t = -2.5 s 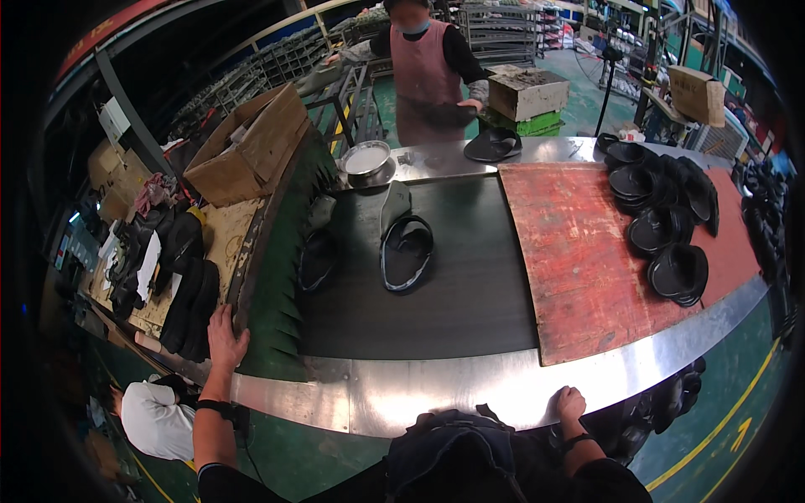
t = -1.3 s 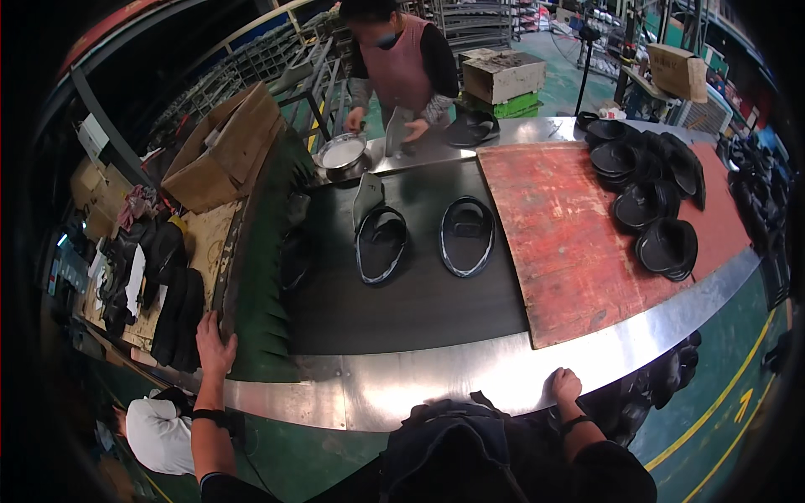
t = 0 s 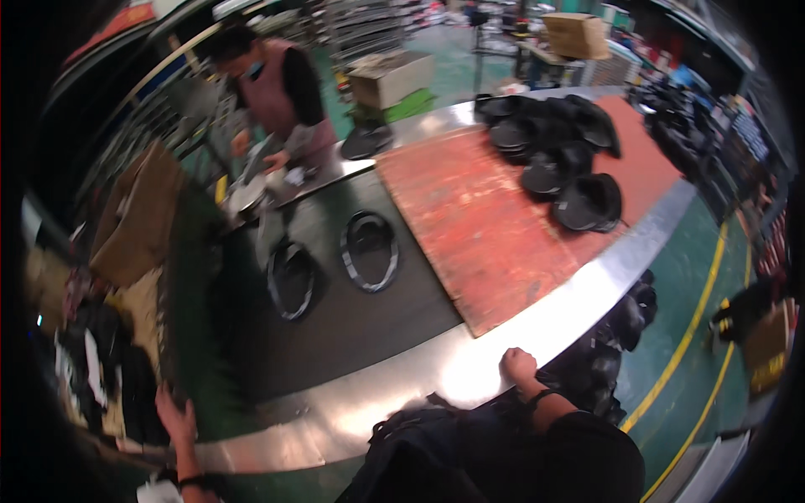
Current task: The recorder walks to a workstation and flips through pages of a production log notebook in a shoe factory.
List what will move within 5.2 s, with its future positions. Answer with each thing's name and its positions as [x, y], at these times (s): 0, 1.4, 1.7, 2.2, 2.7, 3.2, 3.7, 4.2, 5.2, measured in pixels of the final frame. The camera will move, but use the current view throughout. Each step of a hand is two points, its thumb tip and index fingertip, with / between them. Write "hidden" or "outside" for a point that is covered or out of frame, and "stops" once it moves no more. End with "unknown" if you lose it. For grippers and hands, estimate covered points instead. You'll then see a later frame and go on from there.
right hand: [512, 350]/[512, 357] [512, 351]/[514, 359] [514, 348]/[515, 356] [515, 346]/[518, 355] [516, 344]/[520, 352] [503, 339]/[510, 342] [460, 334]/[470, 335] [448, 334]/[458, 335] [437, 336]/[448, 336]

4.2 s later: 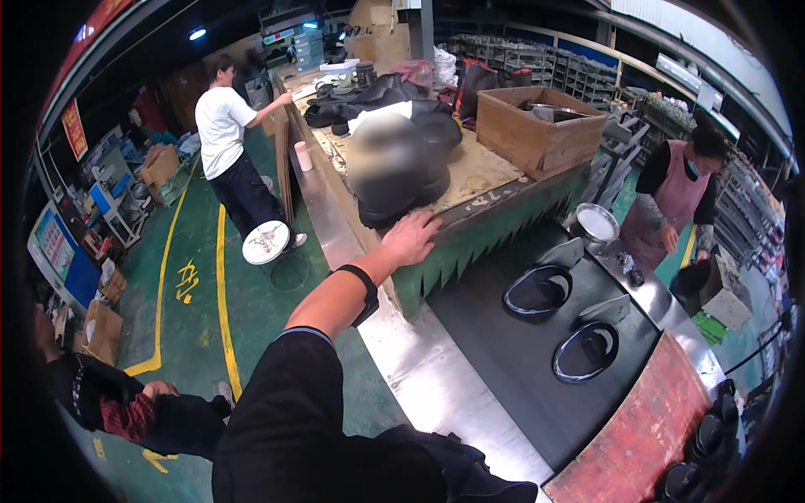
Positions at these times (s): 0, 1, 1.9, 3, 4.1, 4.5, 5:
left hand: [431, 245]/[439, 222] [419, 255]/[435, 222] [421, 253]/[433, 224] [260, 345]/[265, 333] [172, 297]/[172, 298] [166, 260]/[167, 268] [189, 235]/[189, 239]
right hand: [534, 460]/[532, 468] [531, 452]/[530, 460] [527, 448]/[526, 455] [405, 392]/[403, 400] [245, 272]/[249, 277] [237, 240]/[241, 244] [251, 219]/[255, 223]

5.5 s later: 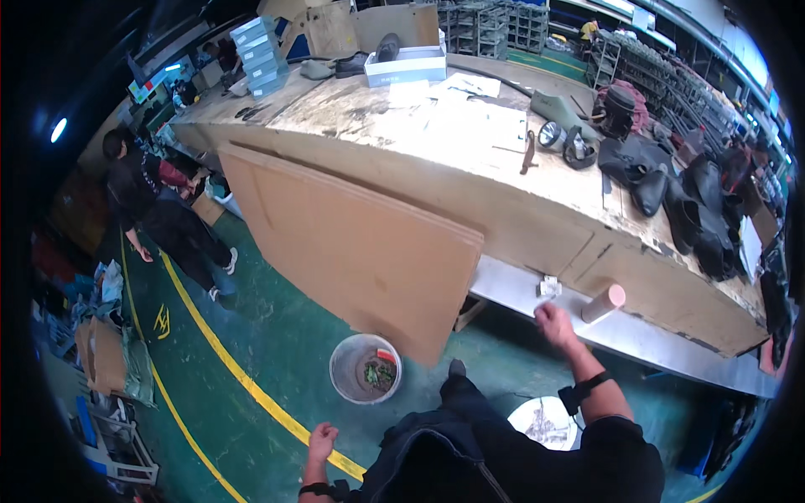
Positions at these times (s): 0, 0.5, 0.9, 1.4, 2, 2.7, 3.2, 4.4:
left hand: [336, 434]/[330, 427] [365, 388]/[360, 384] [363, 385]/[359, 382] [369, 359]/[367, 355] [382, 355]/[379, 353] [353, 132]/[350, 125] [362, 126]/[357, 119] [364, 126]/[358, 122]
right hand: [538, 310]/[539, 317] [539, 176]/[540, 177] [535, 183]/[534, 185] stops

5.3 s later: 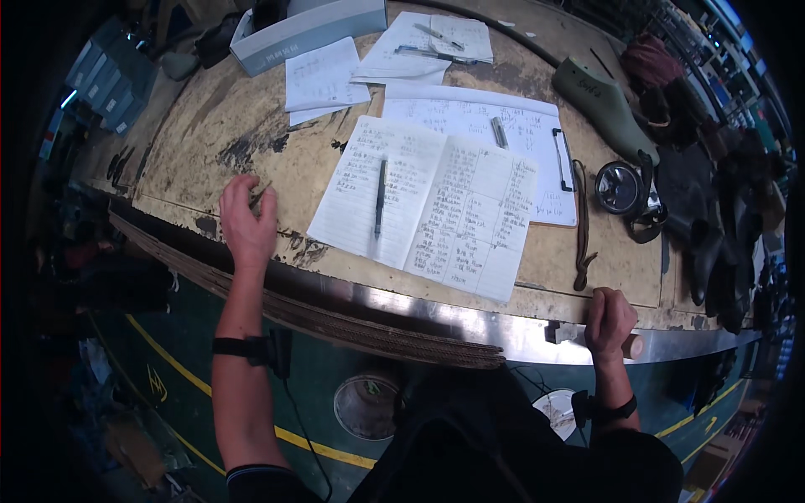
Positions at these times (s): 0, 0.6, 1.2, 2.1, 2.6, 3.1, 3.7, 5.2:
open handwritten notebook: [425, 205] [425, 205] [425, 205] [425, 201] [439, 204] [444, 208] stops
right hand: [598, 293]/[598, 294] [596, 293]/[596, 293] [599, 303]/[597, 303] [497, 305]/[501, 269] [520, 293]/[519, 267] [537, 289]/[531, 269] [579, 300]/[582, 289] [600, 297]/[596, 298]

